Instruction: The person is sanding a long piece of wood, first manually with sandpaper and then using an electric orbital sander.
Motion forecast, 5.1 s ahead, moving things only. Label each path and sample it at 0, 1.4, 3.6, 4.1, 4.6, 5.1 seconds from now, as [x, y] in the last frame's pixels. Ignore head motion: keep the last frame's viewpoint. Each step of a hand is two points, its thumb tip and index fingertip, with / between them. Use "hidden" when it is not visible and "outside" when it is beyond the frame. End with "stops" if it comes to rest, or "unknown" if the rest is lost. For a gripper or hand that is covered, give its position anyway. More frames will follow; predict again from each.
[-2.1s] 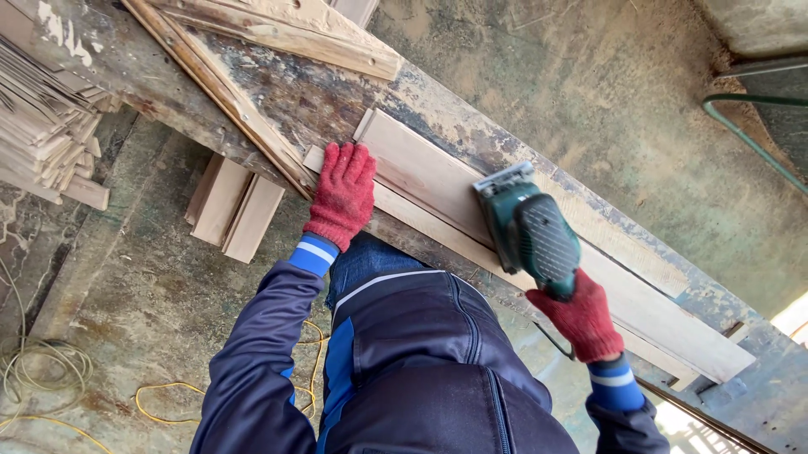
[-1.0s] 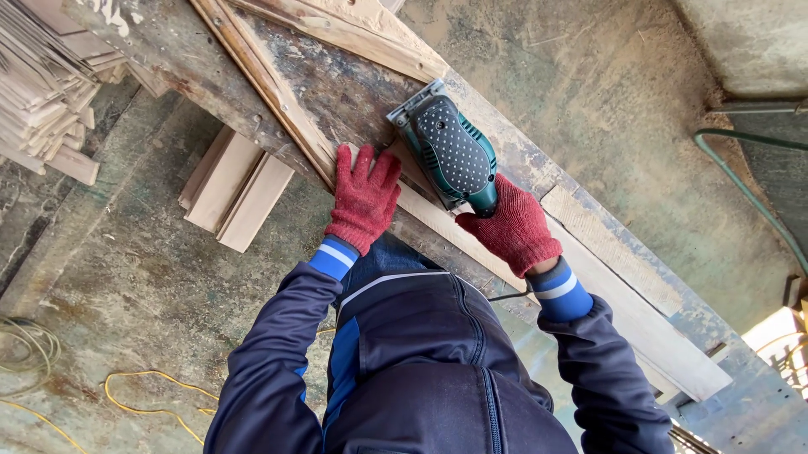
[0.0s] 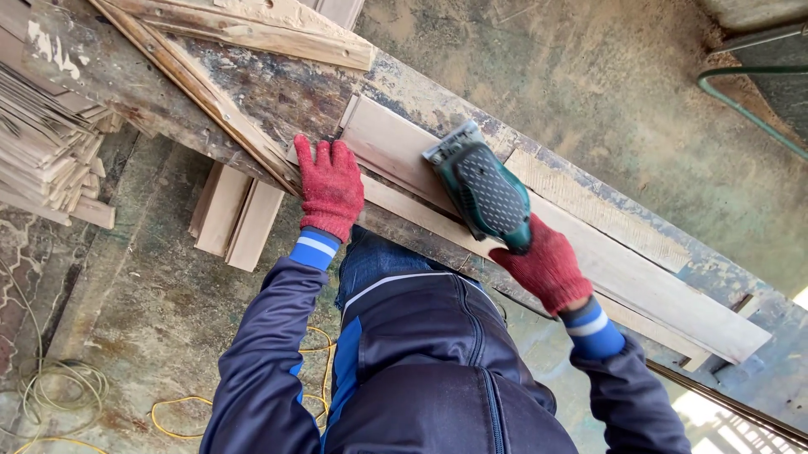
green electric orbital sander: [482, 189] [508, 384] [598, 413] [598, 393] [598, 372] [662, 348]
long pale wooden plank: [545, 230] [480, 223] [396, 159] [480, 201] [427, 178] [430, 165]
left hand: [349, 157]/[344, 150] [499, 223]/[496, 204] [449, 185]/[462, 148] [514, 227]/[530, 186] [493, 210]/[502, 169] [443, 137]/[396, 105]
right hand: [488, 251]/[512, 233] [480, 419]/[480, 414] outside/[573, 451] unknown

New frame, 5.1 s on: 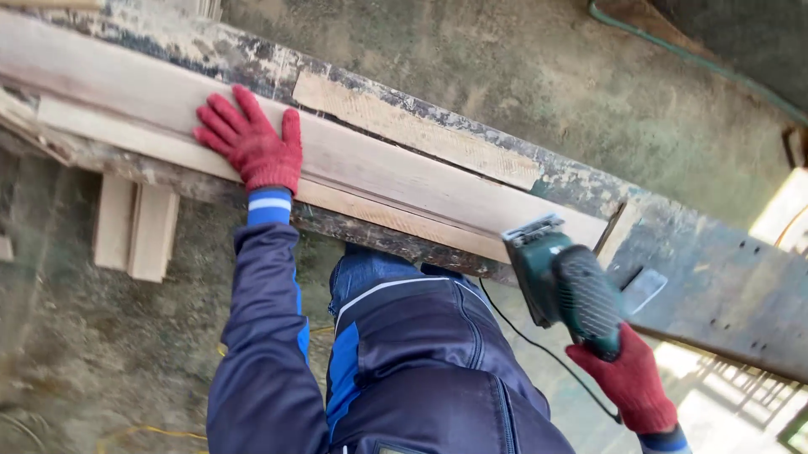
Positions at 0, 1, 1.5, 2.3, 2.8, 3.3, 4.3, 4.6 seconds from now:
green electric orbital sander: [564, 284] [492, 215] [438, 198] [402, 185] [502, 200] [463, 184] [390, 168] [390, 176]
long pale wooden plank: [290, 141] [321, 156] [309, 150] [307, 145] [303, 144] [298, 144] [308, 149] [314, 147]
left hand: [293, 110]/[234, 85] [299, 111]/[243, 84] [292, 110]/[246, 82] [297, 113]/[260, 82] [297, 115]/[259, 83] [300, 119]/[262, 86] [277, 128]/[259, 91] [288, 131]/[256, 84]
right hand: [572, 353]/[586, 336] [535, 272]/[536, 227] [475, 257]/[479, 214] [444, 245]/[446, 199] [516, 265]/[533, 246] [489, 250]/[502, 216] [442, 220]/[438, 177] [441, 230]/[439, 192]

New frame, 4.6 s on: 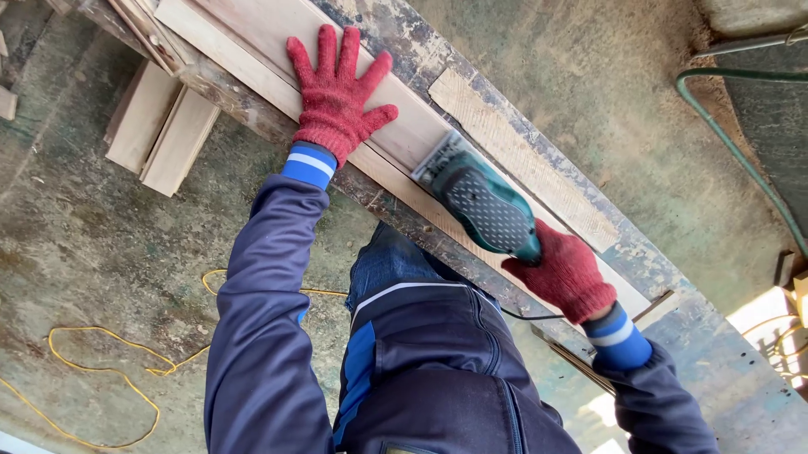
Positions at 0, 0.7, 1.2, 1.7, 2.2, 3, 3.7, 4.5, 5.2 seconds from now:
green electric orbital sander: [477, 198] [479, 195] [372, 142] [486, 217] [430, 160] [499, 235] [475, 196] [386, 158] [368, 118]
long pale wooden plank: [410, 136] [397, 141] [392, 154] [387, 142] [382, 138] [390, 135] [384, 130] [374, 134] [371, 127]
left hand: [393, 111]/[381, 50] [363, 113]/[357, 44] [331, 89]/[323, 18] [307, 57]/[318, 18] [306, 54]/[317, 17] [310, 48]/[321, 12] [307, 51]/[318, 14] [294, 49]/outside [272, 18]/outside
right hand: [510, 269]/[520, 233] [501, 266]/[514, 227] [409, 215]/[420, 166] [497, 285]/[517, 258] [452, 234]/[466, 184] [511, 301]/[532, 271] [495, 264]/[512, 233] [411, 226]/[426, 191] [396, 189]/[410, 155]

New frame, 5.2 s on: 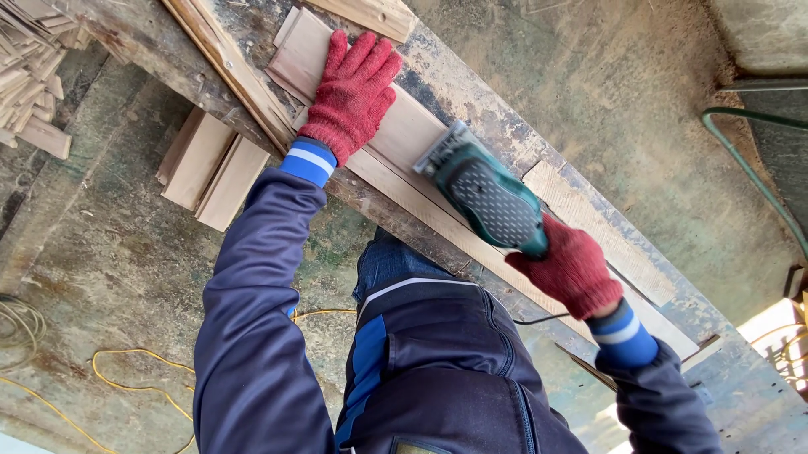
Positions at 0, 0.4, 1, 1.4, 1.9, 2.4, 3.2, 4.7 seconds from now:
green electric orbital sander: [484, 192] [449, 186] [594, 275] [563, 246] [477, 185] [559, 270] [478, 201] [557, 281]
left hand: [390, 90]/[399, 54] [391, 81]/[399, 60] [397, 80]/[406, 62] [396, 85]/[404, 70] [402, 97]/[407, 54] [403, 94]/[406, 50] stops
right hand: [513, 263]/[525, 230] [487, 257]/[492, 211] [595, 342]/[614, 333] [576, 313]/[591, 289] [514, 257]/[522, 216] [582, 334]/[596, 303] [511, 272]/[521, 228] [580, 344]/[594, 310]

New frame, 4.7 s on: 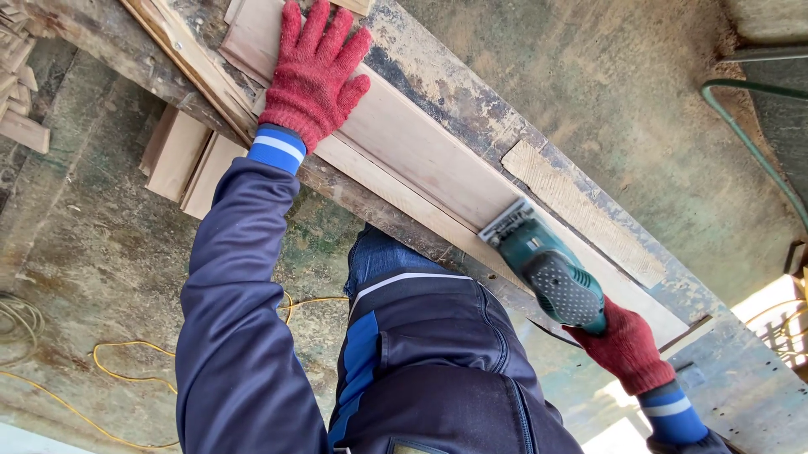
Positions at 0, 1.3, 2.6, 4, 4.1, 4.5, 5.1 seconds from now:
green electric orbital sander: [545, 267] [507, 239] [571, 256] [608, 292] [619, 304] [589, 287] [564, 255]
long pale wooden plank: [454, 177] [456, 179] [462, 179] [489, 186] [488, 186] [486, 182] [486, 179]
left hand: [366, 76]/[368, 28] [353, 52]/[361, 27] [369, 77]/[360, 18] [500, 122]/[492, 80] [500, 122]/[491, 80] [496, 125]/[483, 83] [495, 124]/[484, 82]
right hand: [569, 330]/[584, 295] [533, 304]/[548, 270] [589, 323]/[607, 298] [633, 356]/[646, 333] [639, 366]/[654, 346] [610, 347]/[623, 318] [587, 321]/[599, 287]

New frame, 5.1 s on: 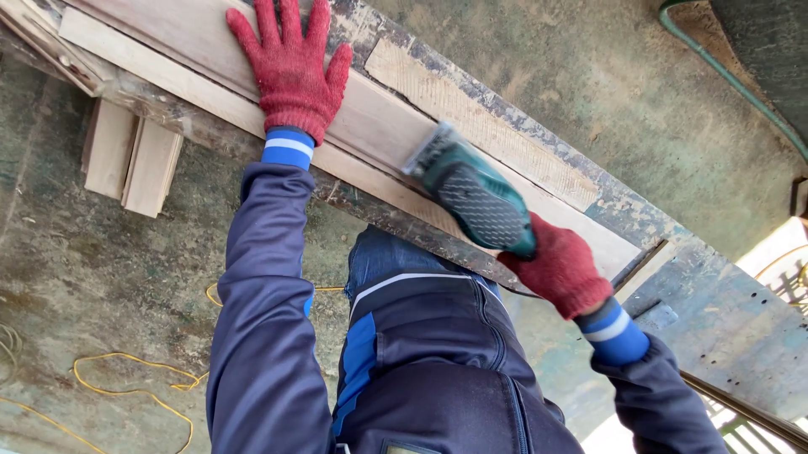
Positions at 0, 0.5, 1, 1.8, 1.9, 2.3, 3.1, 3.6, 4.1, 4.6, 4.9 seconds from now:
green electric orbital sander: [471, 193] [565, 265] [524, 234] [528, 242] [548, 252] [496, 224] [564, 292] [553, 261] [463, 216] [557, 265] [607, 263]
long pale wooden plank: [360, 116] [351, 115] [363, 130] [359, 131] [358, 131] [353, 131] [350, 133] [348, 134] [341, 132] stops
left hand: [349, 49]/outside [317, 46]/outside [366, 66]/[348, 18] [369, 66]/[351, 17] [369, 67]/[352, 18] [368, 71]/[351, 23] [349, 71]/[338, 21] [349, 70]/[336, 20] [337, 72]/[326, 24] [333, 68]/[325, 19] [331, 70]/[316, 19]
right hand: [504, 262]/[516, 223] [583, 330]/[600, 310] [553, 295]/[565, 261] [556, 302]/[565, 267] [571, 315]/[587, 285] [529, 284]/[535, 243] [591, 346]/[605, 321] [573, 320]/[589, 296] [499, 272]/[499, 237] [564, 326]/[581, 310] [592, 319]/[601, 319]

